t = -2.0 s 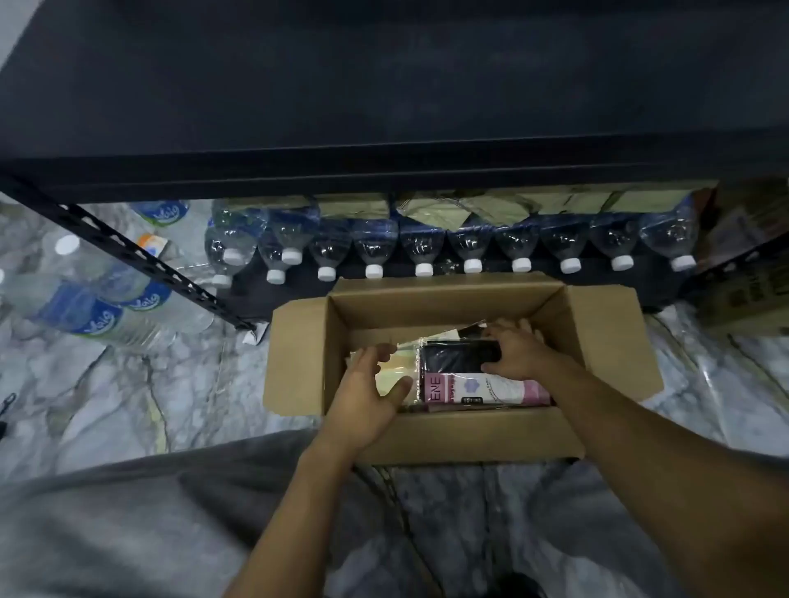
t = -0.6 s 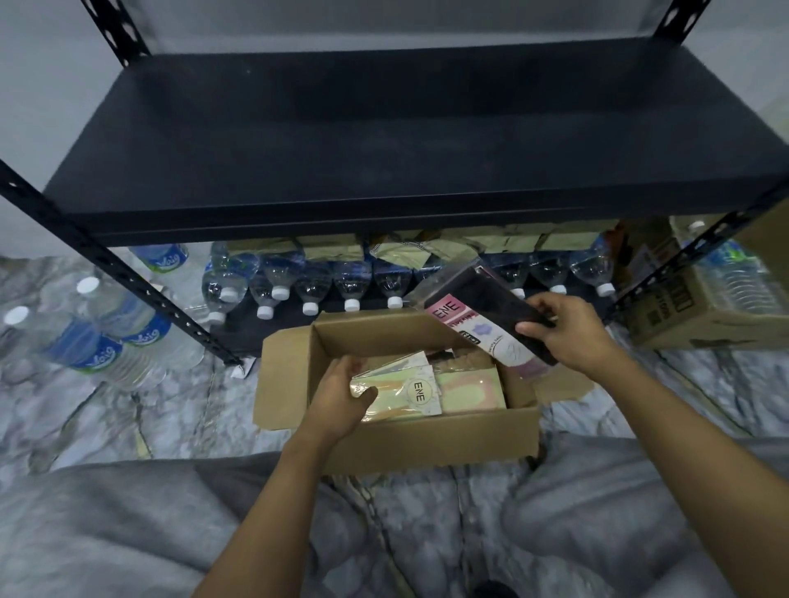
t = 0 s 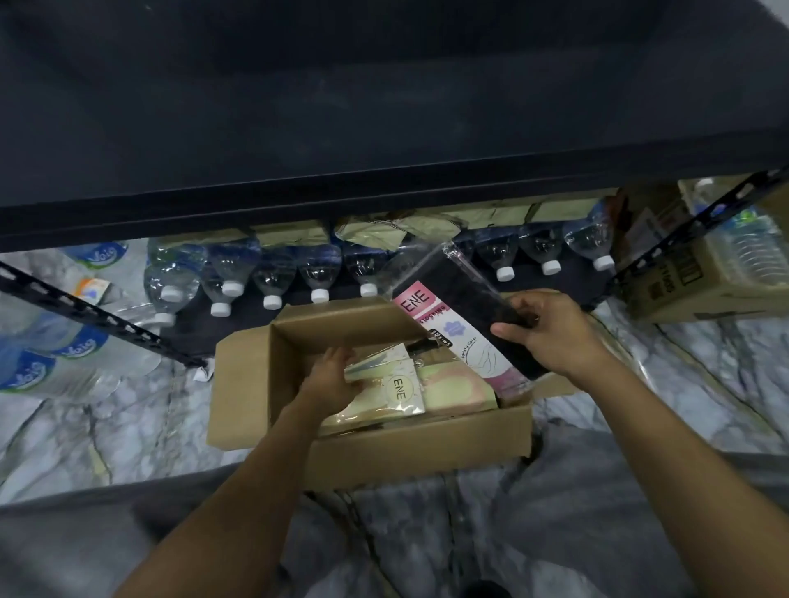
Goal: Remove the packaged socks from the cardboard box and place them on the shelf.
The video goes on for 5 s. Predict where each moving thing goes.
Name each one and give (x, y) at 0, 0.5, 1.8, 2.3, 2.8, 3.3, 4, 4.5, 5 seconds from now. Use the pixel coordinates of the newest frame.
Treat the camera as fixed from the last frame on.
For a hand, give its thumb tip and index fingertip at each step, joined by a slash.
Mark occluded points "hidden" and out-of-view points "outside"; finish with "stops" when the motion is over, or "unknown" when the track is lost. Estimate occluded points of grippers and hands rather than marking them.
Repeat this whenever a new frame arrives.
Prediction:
black stocking packs with pink label: (464, 321) (471, 321) (257, 140) (233, 81) (225, 98) (223, 104) stops
green pack of beige liner socks: (372, 392) (367, 397) outside (30, 109) (54, 119) (26, 125) stops
green pink-liner sock pack bunched with purple pack: (456, 388) (456, 388) (456, 388) (456, 388) (456, 388) (456, 388) (456, 388) (456, 388) (425, 389)
left hand: (365, 386)/(354, 360) (359, 397)/(355, 368) outside outside outside (65, 127)/(41, 89) (358, 383)/(348, 349) (347, 396)/(344, 365) (336, 385)/(331, 357)
right hand: (493, 330)/(497, 319) (498, 326)/(499, 313) (250, 121)/(274, 118) (221, 41)/(251, 69) (210, 50)/(264, 68) (256, 105)/(279, 49) (446, 388)/(444, 359) (425, 381)/(427, 358) (426, 387)/(420, 358)

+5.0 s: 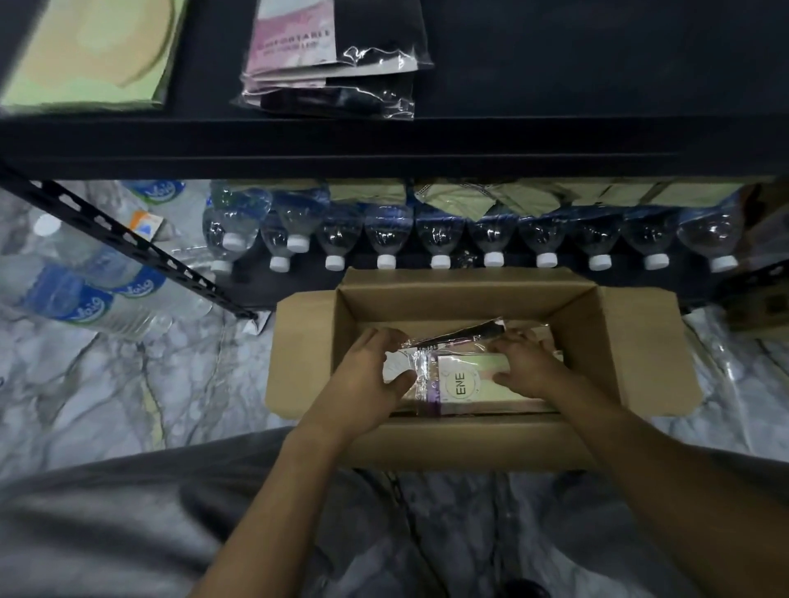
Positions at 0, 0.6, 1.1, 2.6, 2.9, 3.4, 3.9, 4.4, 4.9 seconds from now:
green pink-liner sock pack bunched with purple pack: (491, 379) (497, 389) (499, 375) (495, 379) (496, 382) (500, 375) (587, 336) (628, 335) (630, 330)
beige stocking pack with pink label: hidden hidden hidden hidden hidden hidden (491, 391) (498, 379) (490, 372)
left hand: (411, 370)/(408, 337) (414, 370)/(412, 339) (402, 372)/(398, 342) (399, 369)/(395, 341) (399, 369)/(396, 340) (401, 369)/(399, 343) (415, 386)/(408, 357) (446, 374)/(415, 357) (461, 372)/(414, 354)
right hand: (493, 377)/(487, 344) (507, 389)/(503, 372) (508, 374)/(501, 354) (492, 375)/(486, 344) (490, 383)/(483, 342) (503, 375)/(500, 357) (616, 343)/(640, 343) (658, 342)/(662, 328) (652, 338)/(674, 337)

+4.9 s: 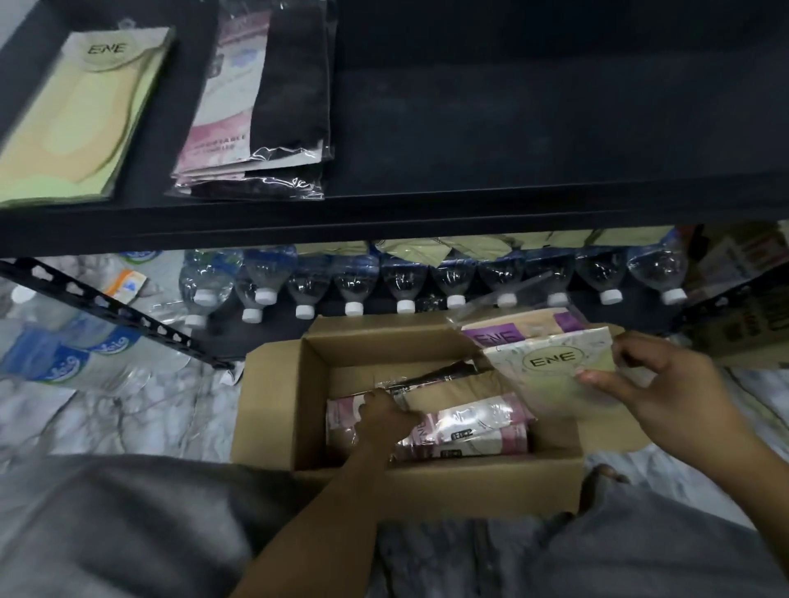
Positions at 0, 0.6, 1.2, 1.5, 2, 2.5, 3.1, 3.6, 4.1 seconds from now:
green pink-liner sock pack bunched with purple pack: (555, 370) (556, 363) (538, 357) (519, 348) (320, 124) (277, 56) (285, 128) (253, 94) (248, 83)
beige stocking pack with pink label: (459, 413) (461, 405) (314, 380) (185, 435) outside (17, 102) (159, 174) (87, 137) (69, 113)
left hand: (430, 415)/(385, 398) (426, 404)/(411, 392) (248, 417)/(218, 382) outside unknown
right hand: (574, 377)/(585, 376) (579, 372)/(599, 383) (581, 404)/(589, 386) (573, 424)/(600, 385) (288, 9)/outside outside (267, 41)/(290, 39) outside (422, 235)/(435, 176)

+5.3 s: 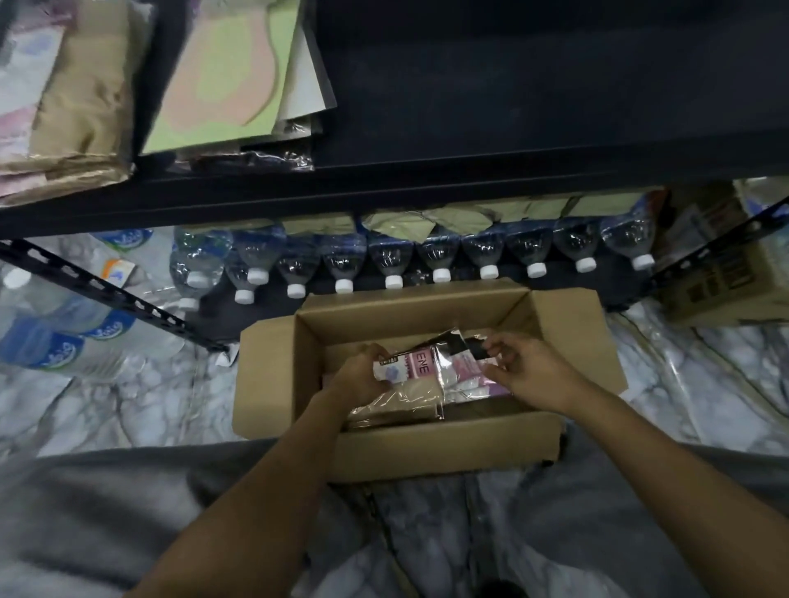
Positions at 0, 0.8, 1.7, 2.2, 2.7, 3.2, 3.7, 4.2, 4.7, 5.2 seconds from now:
beige stocking pack with pink label: (392, 385) (390, 397) (344, 342) (316, 344) (294, 364) (292, 347) (291, 340) (289, 346) (178, 406) outside
black stocking packs with pink label: (466, 366) (466, 366) (466, 366) (466, 366) (418, 383) (419, 374) (430, 391) (451, 379) (467, 339) (346, 81)
left hand: (390, 385)/(383, 359) (374, 397)/(363, 360) (307, 350)/(297, 350) (281, 388)/(279, 375) (260, 395)/(258, 385) (265, 374)/(263, 366) (264, 369)/(262, 360) (265, 379)/(261, 367) (160, 477)/(176, 430) outside
right hand: (486, 369)/(485, 352) (481, 359)/(479, 340) (498, 342)/(496, 335) (501, 351)/(497, 341) (450, 376)/(448, 359) (449, 364)/(432, 332) (455, 390)/(453, 367) (478, 376)/(468, 362) (529, 382)/(517, 362) (441, 177)/(439, 137)

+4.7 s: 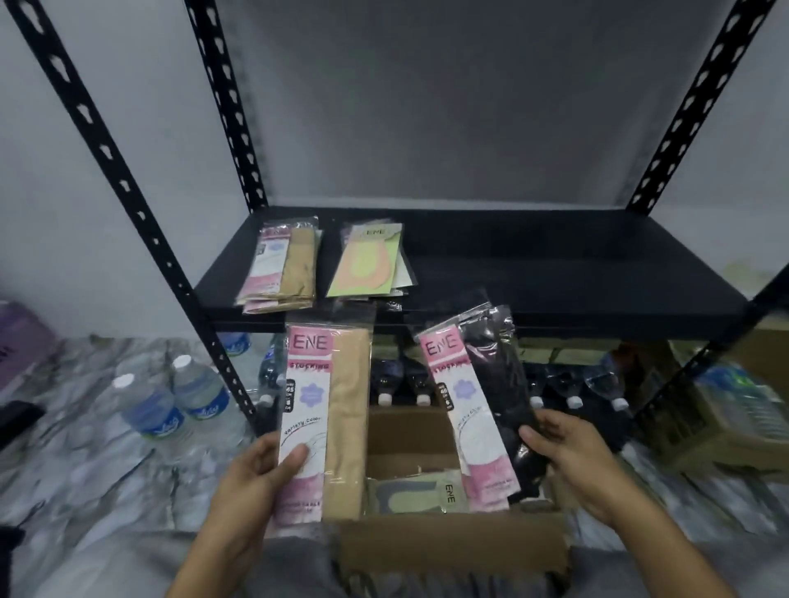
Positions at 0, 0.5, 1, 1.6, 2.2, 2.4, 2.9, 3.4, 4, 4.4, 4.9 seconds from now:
beige stocking pack with pink label: (323, 419) (260, 304) (257, 219) (279, 251) stops
black stocking packs with pink label: (481, 407) (441, 283) (375, 217) (364, 250) (373, 269) stops
green pack of grey liner socks: (419, 496) (419, 496) (419, 496) (419, 496) (419, 496) (419, 496) (419, 496) (424, 499) (425, 499) (424, 443) (370, 437)
left hand: (309, 457)/(307, 443) (242, 337)/(240, 329) (242, 230)/(232, 232) (265, 256)/(242, 264) (330, 334)/(317, 320) (390, 410)/(381, 394) (422, 469)/(413, 451) (407, 496)/(407, 465) (405, 503)/(406, 483) (402, 454)/(392, 439) (346, 455)/(342, 437)
right hand: (518, 435)/(511, 422) (471, 313)/(470, 301) (399, 229)/(398, 233) (383, 243)/(391, 264) (448, 333)/(456, 330) (477, 419)/(482, 406) (492, 456)/(497, 440) (510, 475)/(511, 457) (499, 459)/(498, 443) (501, 433)/(500, 419) (496, 461)/(494, 449)

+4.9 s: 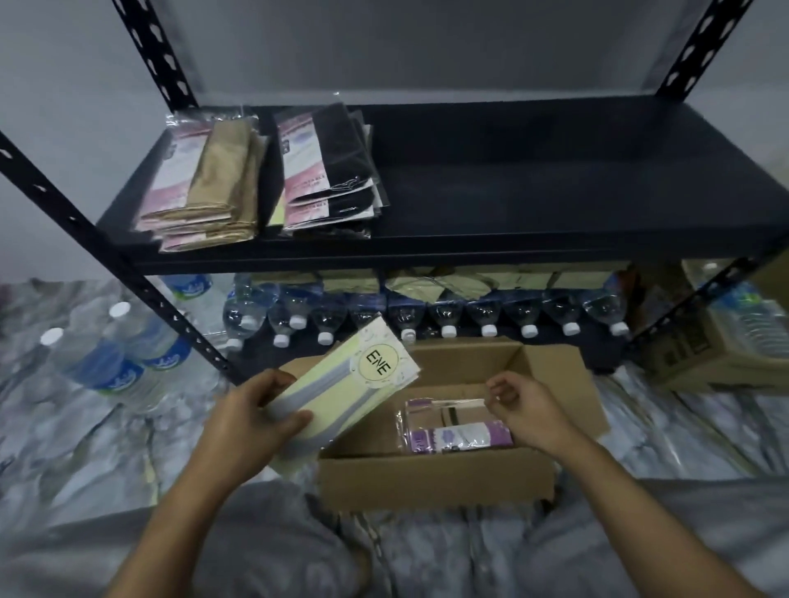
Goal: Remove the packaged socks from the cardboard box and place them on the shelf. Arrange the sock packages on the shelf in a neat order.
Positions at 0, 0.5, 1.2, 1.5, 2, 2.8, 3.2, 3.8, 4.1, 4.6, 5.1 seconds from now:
green pack of grey liner socks: (339, 395) (334, 404) (348, 387) (347, 388) (335, 385) (135, 224) (174, 136) (205, 175) (187, 155) stops
beige stocking packs with purple label: (456, 425) (453, 422) (451, 430) (452, 434) (454, 415) (356, 202) (323, 85) (315, 133) (318, 139) stops
left hand: (311, 416)/(304, 398) (296, 418)/(306, 402) (314, 401)/(324, 384) (316, 398)/(326, 382) (299, 397)/(304, 384) (68, 273)/(53, 258) (125, 135)/(115, 138) (149, 156)/(131, 180) (143, 138)/(119, 128) (186, 157)/(152, 133) (164, 133)/(131, 113)
right hand: (487, 404)/(485, 392) (472, 415)/(470, 401) (462, 424)/(451, 392) (458, 429)/(455, 408) (463, 416)/(463, 407) (382, 228)/(389, 215) (328, 82)/(351, 88) (330, 112)/(363, 130) (364, 121)/(401, 125) (376, 158)/(401, 147) (376, 133)/(386, 121)

